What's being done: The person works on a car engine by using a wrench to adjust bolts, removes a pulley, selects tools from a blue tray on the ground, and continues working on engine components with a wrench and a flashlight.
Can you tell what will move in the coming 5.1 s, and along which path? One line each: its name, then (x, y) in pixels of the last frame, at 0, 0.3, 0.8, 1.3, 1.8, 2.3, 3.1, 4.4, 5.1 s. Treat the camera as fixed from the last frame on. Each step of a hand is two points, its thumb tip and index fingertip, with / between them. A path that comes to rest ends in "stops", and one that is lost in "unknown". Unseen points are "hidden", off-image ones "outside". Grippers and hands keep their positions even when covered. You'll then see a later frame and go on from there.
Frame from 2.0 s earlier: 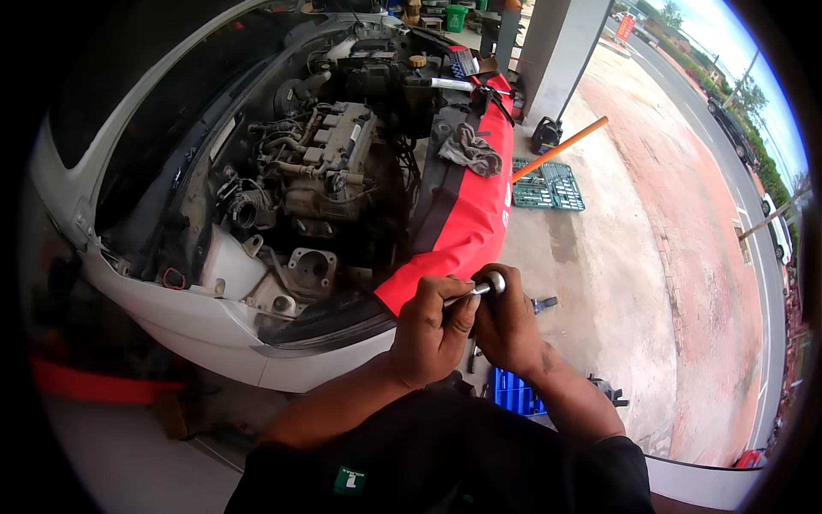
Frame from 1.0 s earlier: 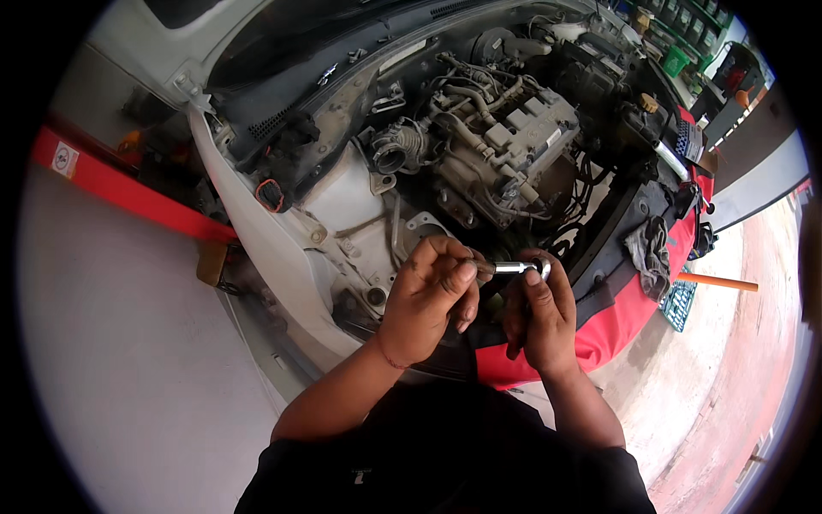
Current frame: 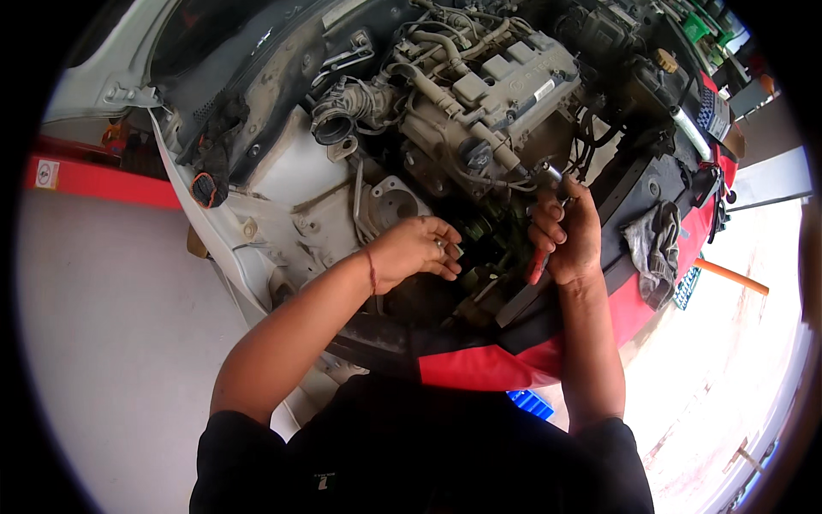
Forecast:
ratchet wrench with red handle and socket: (552, 218) (555, 213) (579, 228) (584, 231) (571, 231) (571, 231) (549, 224) (552, 211) (548, 214)
left hand: (446, 246)/(457, 242) (460, 229)/(452, 233) (479, 253)/(478, 247) (488, 250)/(486, 241) (486, 245)/(489, 243) (482, 239)/(488, 248) (470, 255)/(469, 241) (470, 247)/(470, 249) (468, 257)/(467, 262)
right hand: (574, 178)/(559, 197) (574, 175)/(563, 192) (596, 179)/(573, 182) (598, 185)/(581, 185) (586, 184)/(574, 193) (587, 192)/(578, 204) (568, 193)/(557, 201) (556, 195)/(547, 199) (560, 195)/(547, 194)

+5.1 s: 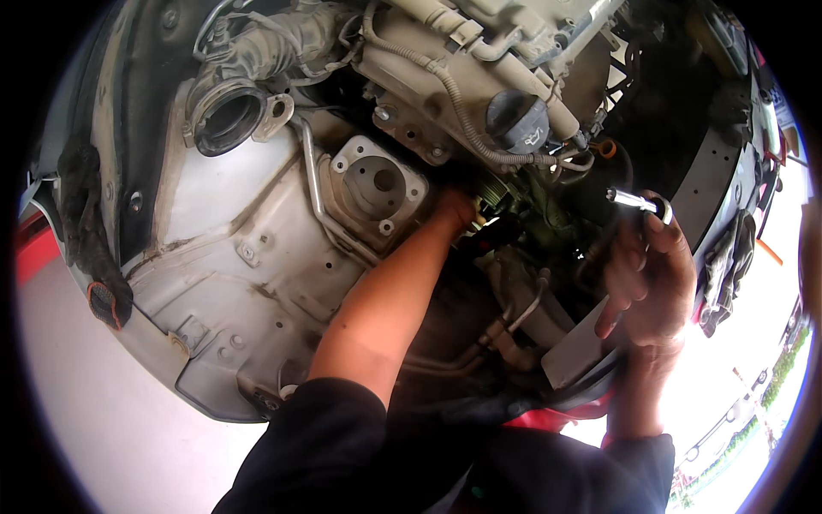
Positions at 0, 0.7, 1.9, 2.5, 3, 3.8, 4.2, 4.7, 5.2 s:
ratchet wrench with red handle and socket: (638, 244) (639, 250) (635, 255) (634, 256) (652, 249) (609, 459) (551, 499) (562, 476) (654, 439)
black and red flashlight: (498, 234) (498, 234) (498, 234) (510, 220) outside outside outside outside (705, 482)
left hand: (473, 205)/(472, 209) (486, 208)/(483, 204) (468, 207)/(466, 202) (487, 236)/(484, 220) (472, 445)/(450, 411) outside outside (555, 498)/(562, 475) (678, 452)/(682, 440)
right hand: (660, 219)/(638, 208) (661, 223)/(638, 205) (656, 225)/(634, 208) (647, 208)/(636, 216) (705, 199)/(680, 211) (632, 453)/(619, 445) outside/(539, 489) (540, 477)/(560, 460) (653, 444)/(652, 424)

